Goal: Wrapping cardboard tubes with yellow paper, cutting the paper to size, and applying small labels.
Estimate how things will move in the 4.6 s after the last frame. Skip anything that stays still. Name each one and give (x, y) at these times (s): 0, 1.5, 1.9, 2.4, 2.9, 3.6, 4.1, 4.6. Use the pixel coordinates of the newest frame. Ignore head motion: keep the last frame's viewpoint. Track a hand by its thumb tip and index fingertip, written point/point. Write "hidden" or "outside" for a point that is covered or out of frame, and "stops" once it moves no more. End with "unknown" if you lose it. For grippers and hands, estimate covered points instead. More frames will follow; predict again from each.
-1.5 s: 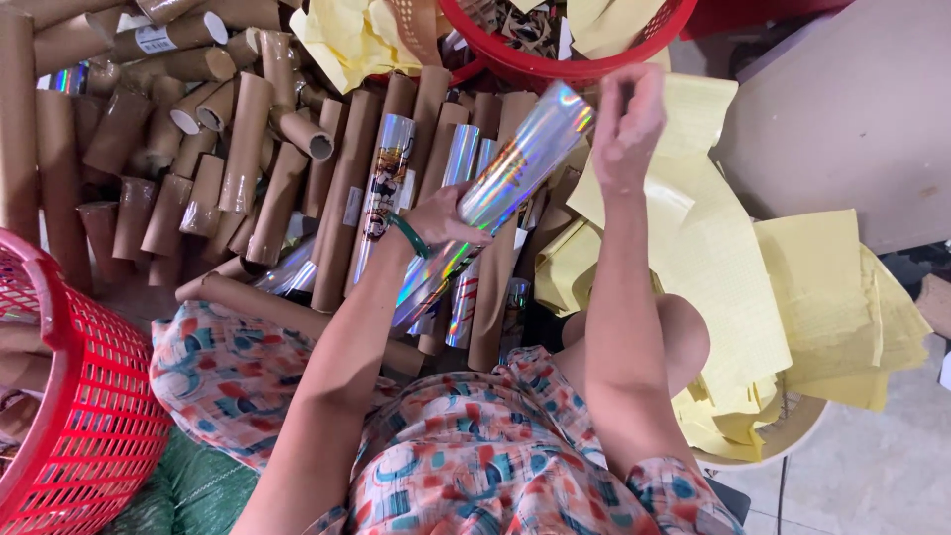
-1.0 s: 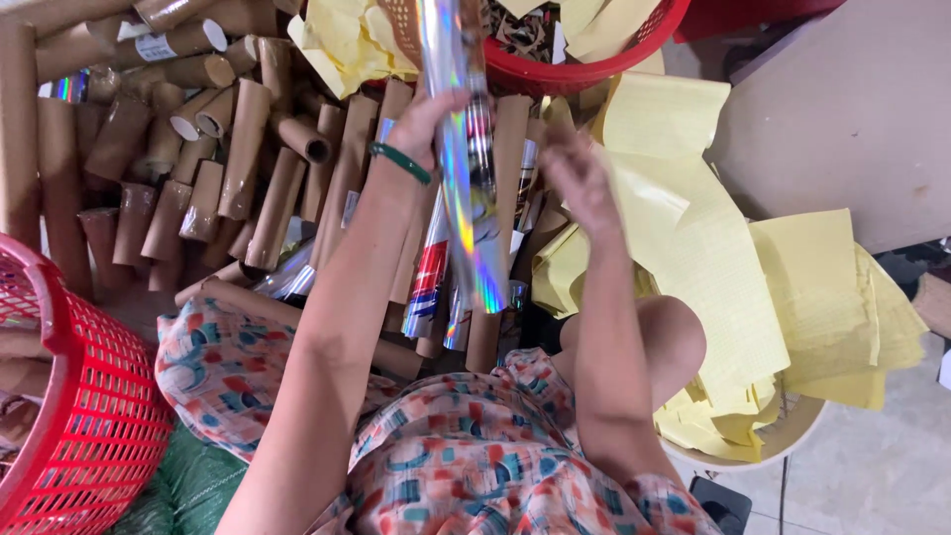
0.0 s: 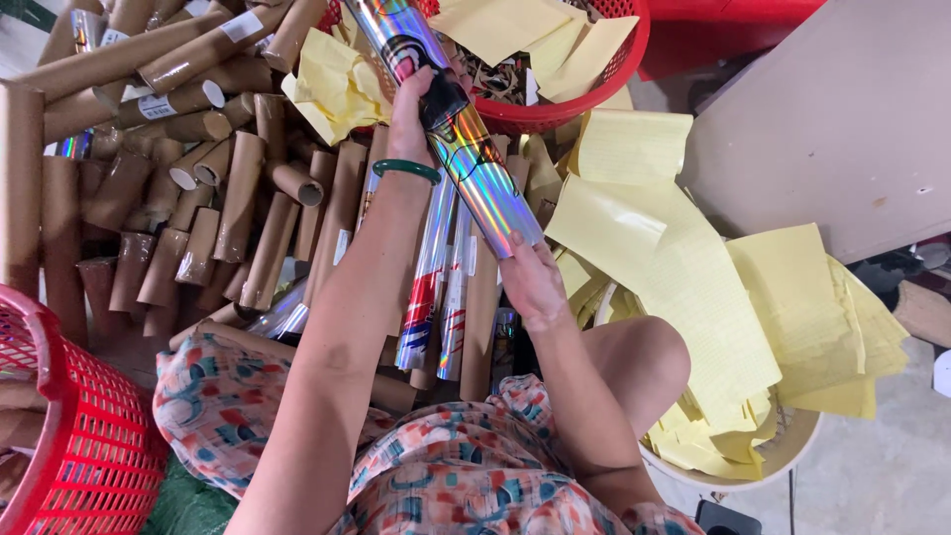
holographic printed sticker roll: (446, 107) (443, 123) (433, 121) (427, 129) (430, 133) (436, 131) (408, 111) (416, 177)
left hand: (422, 67)/(437, 61) (441, 79)/(446, 81) (411, 76)/(433, 80) (409, 86)/(431, 91) (424, 97)/(434, 94) (436, 90)/(445, 81) (423, 90)/(405, 81) (390, 218)/(388, 152)
right hand: (514, 234)/(504, 207) (466, 284)/(476, 244) (517, 255)/(509, 232) (511, 252)/(489, 244) (473, 293)/(474, 246) (475, 298)/(476, 254) (471, 305)/(460, 262) (543, 181)/(537, 143)

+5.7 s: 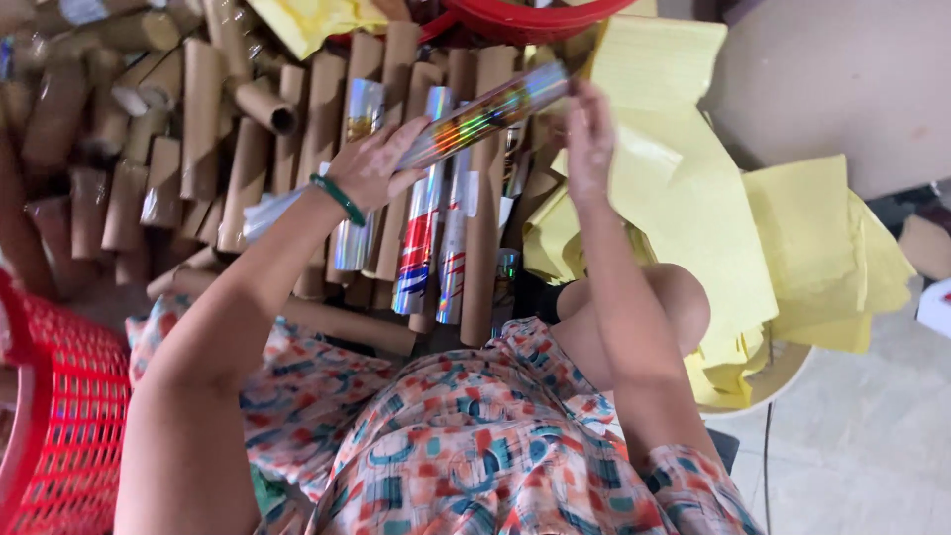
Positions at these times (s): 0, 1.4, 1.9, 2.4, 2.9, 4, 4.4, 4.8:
holographic printed sticker roll: (409, 152) (517, 123) (488, 119) (485, 40) outside (451, 174) (393, 176) (353, 209)
yellow wrapping paper sheet: (651, 104) (578, 161) (514, 166) (496, 130) (458, 39) (450, 257) (445, 235) (451, 272)
left hand: (427, 176)/(429, 116) (526, 114)/(539, 64) (514, 102)/(526, 61) (451, 89)/outside outside (439, 204)/(449, 148) (394, 209)/(386, 153) (373, 226)/(385, 172)
right hand: (570, 100)/(572, 83) (655, 65)/(652, 56) (580, 16)/outside (508, 79)/(512, 37) (579, 42)/(577, 45) (546, 188)/(533, 150) (625, 187)/(600, 121) (615, 199)/(597, 178)

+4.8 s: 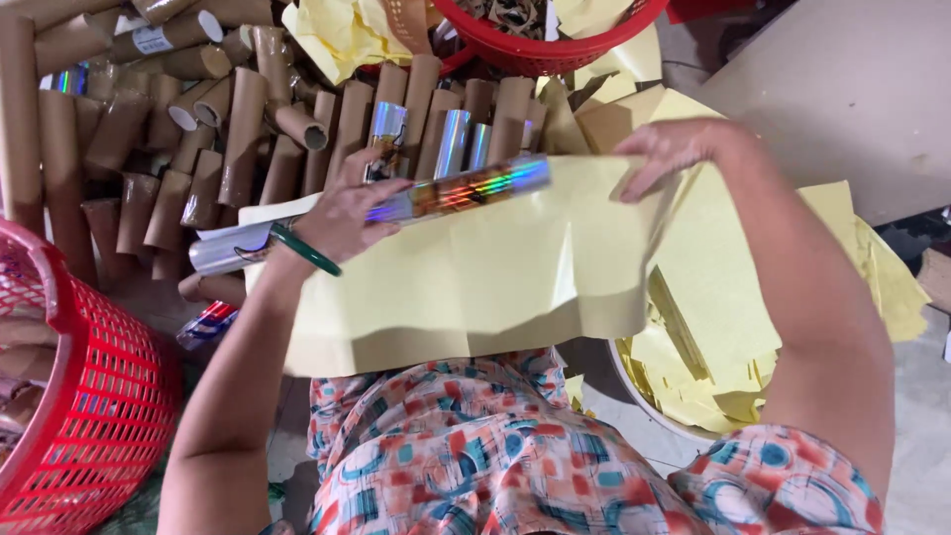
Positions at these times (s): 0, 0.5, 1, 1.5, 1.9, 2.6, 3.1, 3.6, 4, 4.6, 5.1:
holographic printed sticker roll: (374, 213) (451, 247) (422, 254) (423, 257) (420, 252) (376, 199) (386, 217) (463, 266) (470, 264) stops
yellow wrapping paper sheet: (468, 275) (459, 263) (448, 267) (450, 279) (446, 279) (441, 223) (448, 224) (440, 221) (447, 223) (456, 212) (464, 213)
yellow paper offcut: hidden hidden hidden hidden (691, 199) (644, 220) (749, 137) (706, 101) stops
left hand: (393, 229)/(405, 178) (472, 265)/(492, 224) (447, 267)/(467, 227) (447, 270)/(462, 227) (443, 260)/(453, 216) (384, 212)/(367, 168) (398, 228)/(386, 181) (480, 272)/(483, 230) (507, 316)/(497, 238) (488, 269)/(503, 229) (490, 269)/(511, 238)
right hand: (628, 202)/(612, 182) (630, 205)/(623, 174) (647, 164)/(642, 170) (649, 161)/(642, 178) (628, 214)/(634, 184) (666, 226)/(657, 222) (583, 208)/(593, 123) (605, 171)/(608, 161) (632, 168)/(627, 163) (586, 220)/(580, 175) (550, 268)/(539, 260)

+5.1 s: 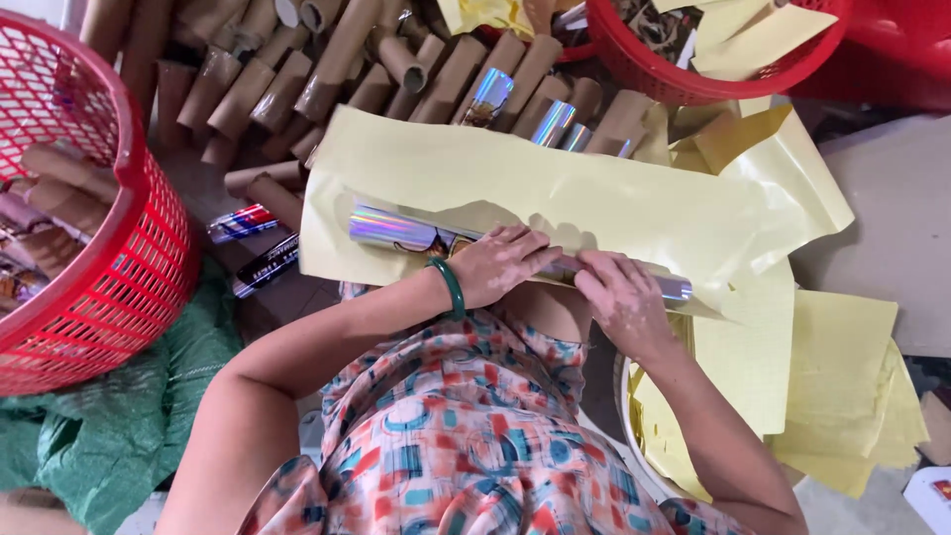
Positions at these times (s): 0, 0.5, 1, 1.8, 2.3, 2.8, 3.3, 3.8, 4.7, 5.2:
holographic printed sticker roll: (513, 256) (513, 254) (530, 249) (536, 248) (545, 239) hidden hidden hidden hidden hidden
yellow wrapping paper sheet: (520, 208) (526, 210) (551, 203) (545, 185) (548, 207) (535, 215) (533, 228) (514, 227) (520, 219) (614, 160)
left hand: (526, 270)/(557, 247) (416, 231)/(444, 190) (363, 181)/(380, 184) (358, 122)/(352, 90) (488, 250)/(481, 210) (496, 266)/(505, 212) (454, 248)/(492, 219) (451, 262)/(460, 215) (472, 225)/(488, 182) (525, 182)/(541, 125)
right hand: (591, 290)/(584, 280) (602, 298)/(598, 289) (604, 287)/(612, 275) (606, 288)/(615, 283) (605, 279)/(622, 267) (599, 260)/(610, 230) (591, 300)/(595, 248) (577, 293)/(578, 241) (598, 264)/(604, 220) (629, 187)/(639, 143)

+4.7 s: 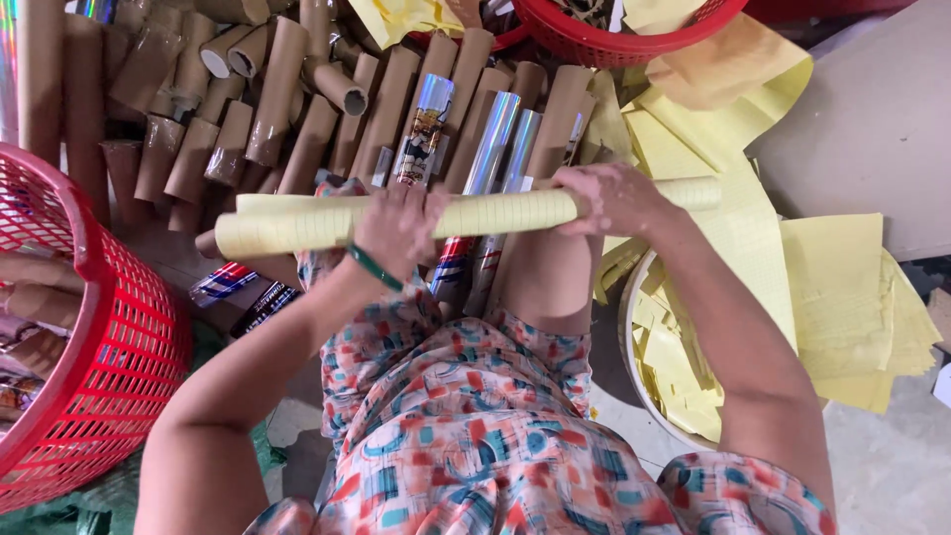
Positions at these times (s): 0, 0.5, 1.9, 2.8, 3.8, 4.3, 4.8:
yellow wrapping paper sheet: (473, 214) (551, 134) (458, 60) (474, 66) (436, 71) (441, 68) hidden
cardboard tube with white label: (547, 156) (547, 156) (547, 156) (547, 156) (547, 156) (553, 231) (472, 319)
left hand: (426, 230)/(430, 184) (469, 176)/(473, 115) outside/(457, 12) (471, 7)/(480, 14) (461, 40)/(450, 34) outside/(448, 5) unknown
right hand: (560, 241)/(558, 196) (573, 158)/(571, 113) (543, 201)/(554, 180) (535, 171)/(558, 164) (523, 150)/(556, 113) (562, 154)/(590, 128) (473, 322)/(475, 263)

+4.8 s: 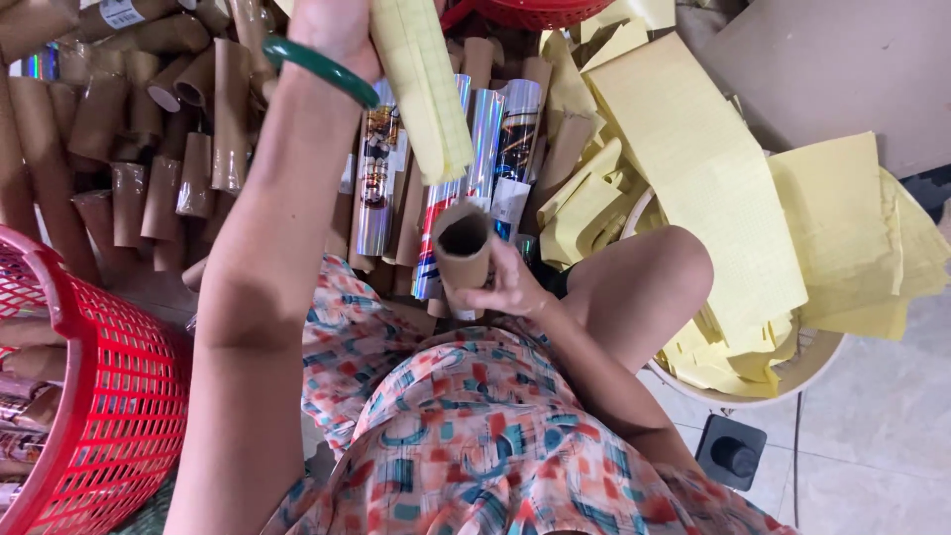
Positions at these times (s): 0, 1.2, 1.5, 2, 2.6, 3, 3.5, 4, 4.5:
yellow wrapping paper sheet: hidden (517, 100) (498, 209) (479, 237) (481, 212) (437, 90) hidden hidden hidden
cardboard tube with white label: (464, 265) (468, 289) (470, 282) (468, 252) (466, 241) (445, 183) (438, 97) (367, 97) (375, 97)
right hand: (468, 289)/(465, 230) (464, 308)/(472, 258) (469, 307)/(498, 270) (489, 264)/(498, 218) (482, 248)/(492, 222) (458, 249)/(478, 202) (436, 173)/(446, 149) (432, 163)/(438, 141) (468, 168)/(468, 158)

